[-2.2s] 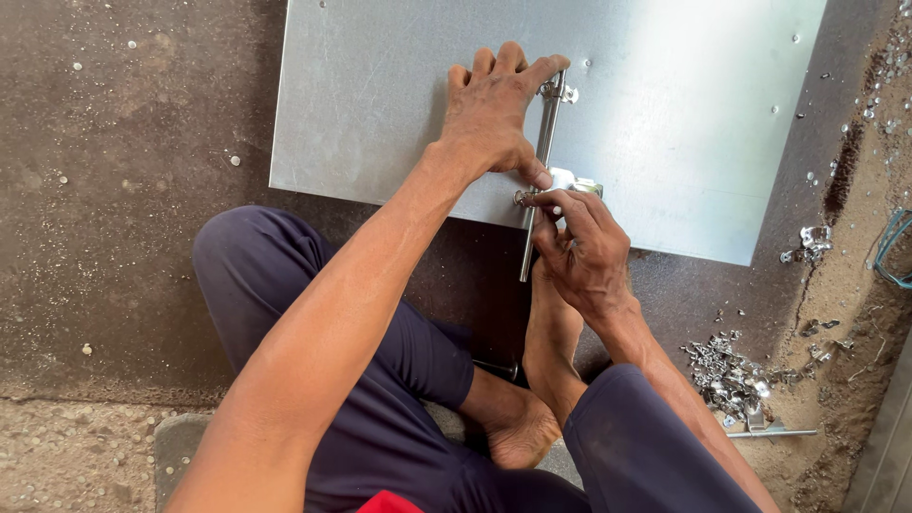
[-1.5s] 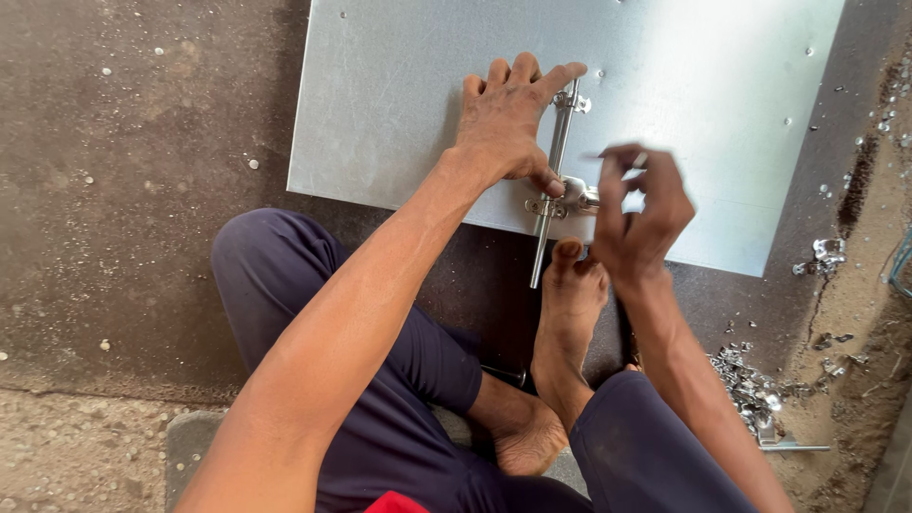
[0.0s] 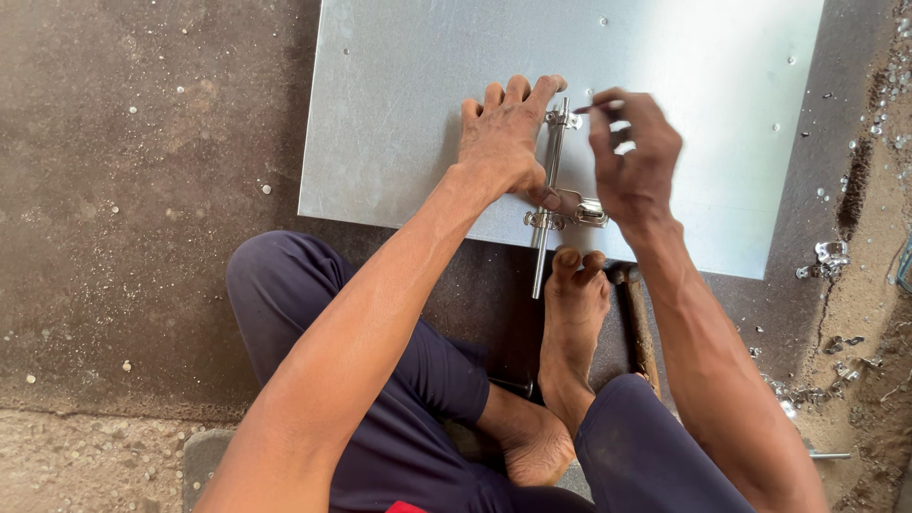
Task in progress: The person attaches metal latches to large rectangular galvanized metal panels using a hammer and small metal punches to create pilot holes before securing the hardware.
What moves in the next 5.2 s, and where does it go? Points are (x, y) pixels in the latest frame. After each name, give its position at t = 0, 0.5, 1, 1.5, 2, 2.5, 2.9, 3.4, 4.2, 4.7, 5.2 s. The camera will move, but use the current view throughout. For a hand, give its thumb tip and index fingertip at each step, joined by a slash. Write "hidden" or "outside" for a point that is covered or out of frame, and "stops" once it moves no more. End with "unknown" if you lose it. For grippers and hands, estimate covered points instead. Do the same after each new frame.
galvanized metal panel: (559, 107) (559, 107) (559, 107) (559, 107) (559, 107) (559, 107) (559, 107) (559, 107) (566, 98) (607, 101) (604, 114)
sliding bolt rod with hasp: (551, 197) (548, 200) (556, 186) (557, 187) (557, 187) (557, 187) (509, 172) (489, 269) (432, 270) stops
metal bolt guide bracket: (563, 120) (563, 118) (566, 109) (566, 109) (566, 109) (566, 109) (603, 126) (536, 267) hidden hidden hidden
small metal latch catch: (591, 212) (591, 212) (591, 212) (595, 204) (597, 204) (776, 316) stops
dark red pencil: (596, 107) (630, 231) (715, 188) (641, 212) (651, 194) (700, 222) hidden hidden (790, 340) stops
left hand: (552, 211)/(562, 89) (564, 207)/(552, 135) (548, 186)/(540, 160) (587, 224)/(592, 196) (591, 223)/(592, 196) (591, 228)/(599, 170) (565, 186)/(592, 129) (498, 301)/(524, 277) (455, 224)/(460, 223) (502, 200)/(504, 213) (478, 229)/(479, 235)
right hand: (606, 112)/(603, 106) (641, 222)/(617, 220) (688, 187)/(685, 180) (622, 223)/(624, 209) (629, 205)/(628, 194) (673, 229)/(673, 221) (676, 281)/(691, 269) (678, 274)/(686, 264) (721, 275)/(717, 267) (772, 247)/(758, 252) (726, 265)/(714, 268)

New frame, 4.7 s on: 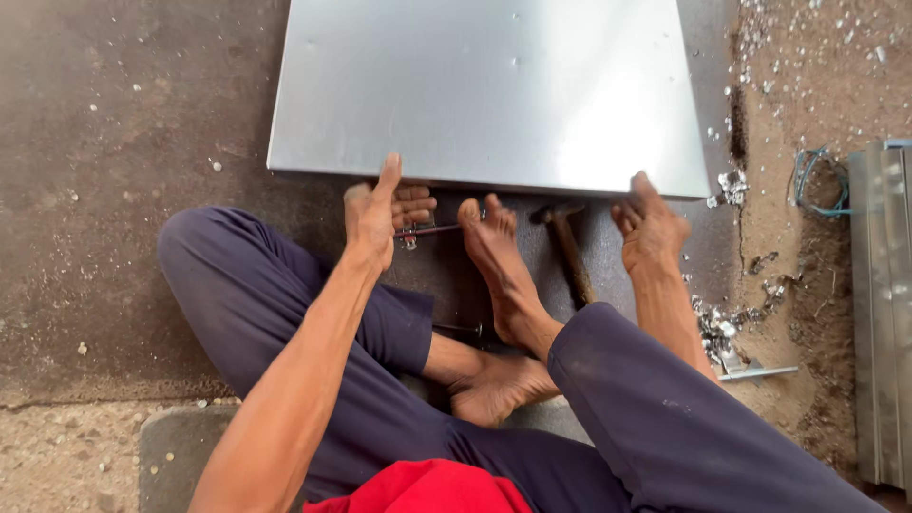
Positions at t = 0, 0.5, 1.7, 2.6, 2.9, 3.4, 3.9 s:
galvanized metal panel: (484, 78) (487, 90) (494, 105) stops
wooden-handled ball-peen hammer: (573, 264) (573, 264) (576, 262) (596, 203) (644, 209) (575, 212) (637, 209)
round-headed metal punch: (459, 329) (459, 329) (483, 154) (482, 159) (487, 163) (479, 146) (512, 161)
left hand: (395, 145)/(412, 172) (395, 191)/(403, 205) (485, 170)/(486, 154) (483, 176)/(484, 164) (483, 179)/(485, 170) (485, 165)/(487, 154) (506, 180)/(509, 164)
right hand: (645, 174)/(640, 184) (622, 204)/(620, 215) (600, 327)/(597, 304) (609, 279)/(600, 260) (630, 285)/(621, 268) (600, 283)/(593, 271) (645, 290)/(632, 277)

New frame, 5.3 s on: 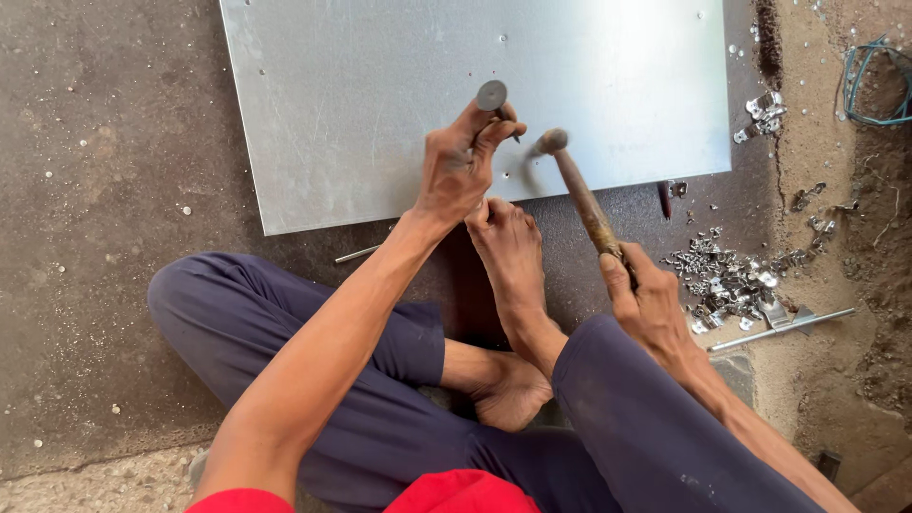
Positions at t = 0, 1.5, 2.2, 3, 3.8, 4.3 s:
wooden-handled ball-peen hammer: (589, 207) (660, 224) (620, 205) (598, 162) (692, 97) (565, 140)
round-headed metal punch: (497, 107) (538, 143) (526, 130) (237, 146) (472, 87) (481, 85)
left hand: (507, 123)/(510, 115) (544, 158)/(545, 139) (531, 133)/(534, 126) (252, 144)/(258, 137) (470, 96)/(465, 87) (470, 84)/(469, 78)
right hand: (613, 259)/(612, 257) (681, 293)/(667, 278) (663, 267)/(655, 282) (614, 226)/(617, 211) (637, 208)/(623, 185) (605, 203)/(600, 189)

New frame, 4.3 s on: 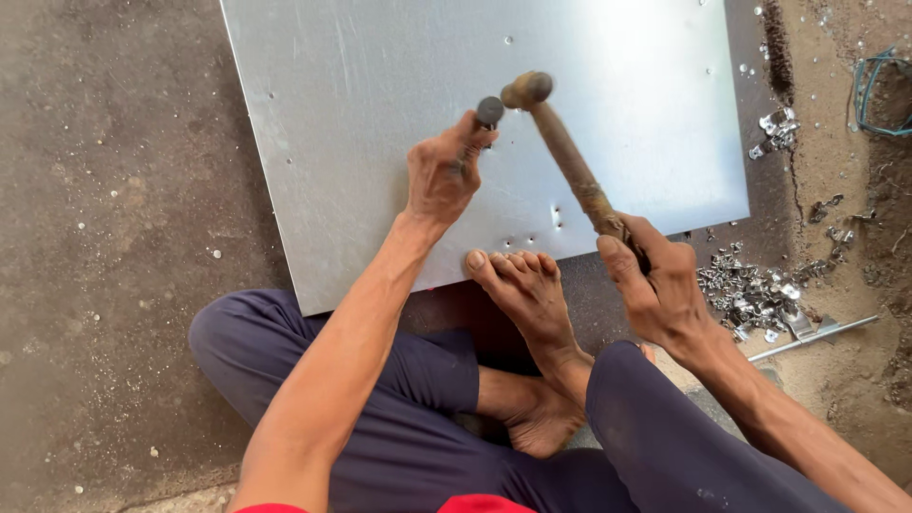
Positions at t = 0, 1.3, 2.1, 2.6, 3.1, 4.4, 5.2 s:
sliding bolt rod with hasp: hidden hidden (437, 284) (455, 293) (447, 296) (390, 318) (390, 318)
metal bolt guide bracket: hidden hidden hidden (427, 297) (428, 299) (501, 267) (516, 286)
wooden-handled ball-peen hammer: (574, 168) (639, 332) (622, 326) stops
round-headed metal punch: (489, 117) (440, 260) (493, 369) stops
left hand: (481, 123)/(479, 116) (447, 260)/(451, 250) (444, 290)/(415, 234) (431, 311)/(429, 284) (430, 311)/(427, 286) (503, 296)/(504, 268) (505, 303)/(512, 279)
right hand: (623, 239)/(616, 222) (673, 373)/(673, 347) (703, 241)/(710, 224) (749, 265)/(757, 255) (727, 264)/(730, 262) (516, 291)/(522, 280) (530, 284)/(523, 270)

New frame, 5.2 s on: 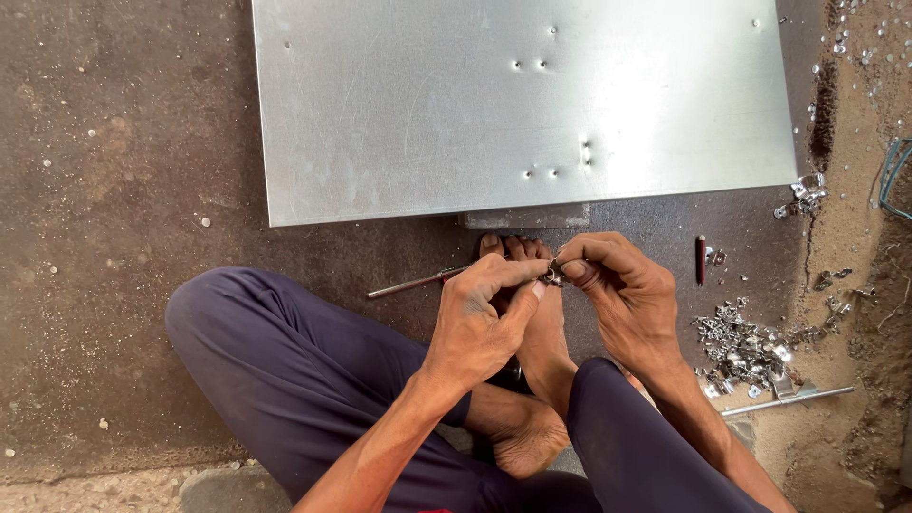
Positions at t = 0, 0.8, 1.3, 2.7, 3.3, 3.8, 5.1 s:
galvanized metal panel: (520, 83) (520, 83) (543, 8) (533, 79) outside (473, 16) (462, 74)
metal bolt guide bracket: (551, 272) (544, 168) (553, 149) hidden hidden hidden hidden
wooden-handled ball-peen hammer: (669, 322) (669, 322) (669, 322) (669, 322) (669, 322) (669, 322) (628, 267)
steel anvil block: (527, 217) (527, 217) (527, 217) hidden (540, 187) (555, 189) hidden
left hand: (538, 287)/(547, 265) (523, 171)/(520, 165) (491, 273)/(485, 244) (548, 209)/(537, 222) (505, 112)/(510, 112) (500, 151)/(500, 150) (498, 223)/(482, 191)
right hand: (566, 272)/(561, 258) (567, 167)/(570, 154) (536, 203)/(539, 150) (631, 229)/(581, 197) (520, 230)/(562, 122) (603, 156)/(616, 135) (619, 308)/(607, 304)

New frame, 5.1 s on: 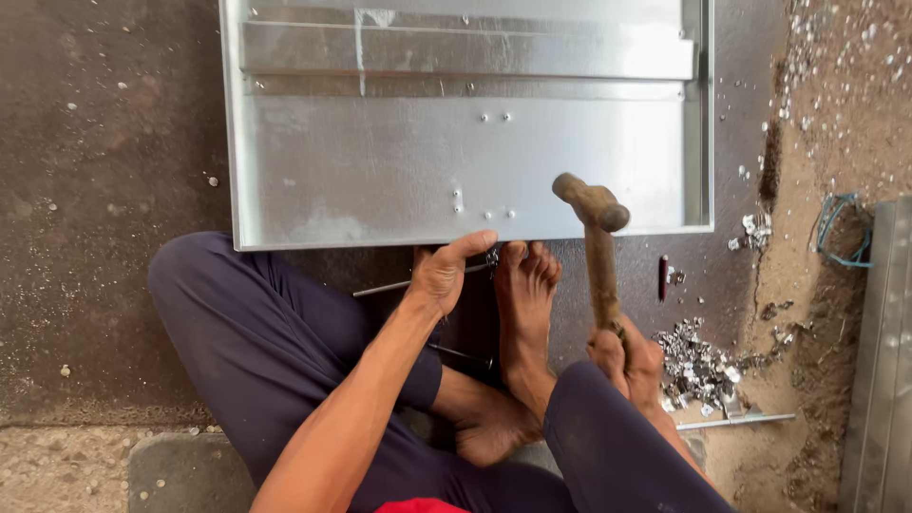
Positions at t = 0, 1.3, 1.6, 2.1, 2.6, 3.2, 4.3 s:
galvanized metal panel: (470, 107) (488, 113) (515, 94) (526, 89) (532, 96) (556, 87) (543, 95)
wooden-handled ball-peen hammer: (603, 271) (723, 168) (702, 155) (600, 257) (762, 262) (647, 304) (662, 374)
left hand: (491, 242)/(479, 216) (470, 228)/(477, 225) (518, 223)/(516, 231) (501, 227)/(494, 204) (503, 226)/(478, 190) (513, 223)/(490, 196) (681, 301)/(691, 284)
right hand: (600, 333)/(589, 333) (654, 257)/(655, 276) (614, 233)/(646, 228) (610, 319)/(604, 321) (630, 311)/(618, 319) (578, 328)/(574, 333) (739, 338)/(745, 327)

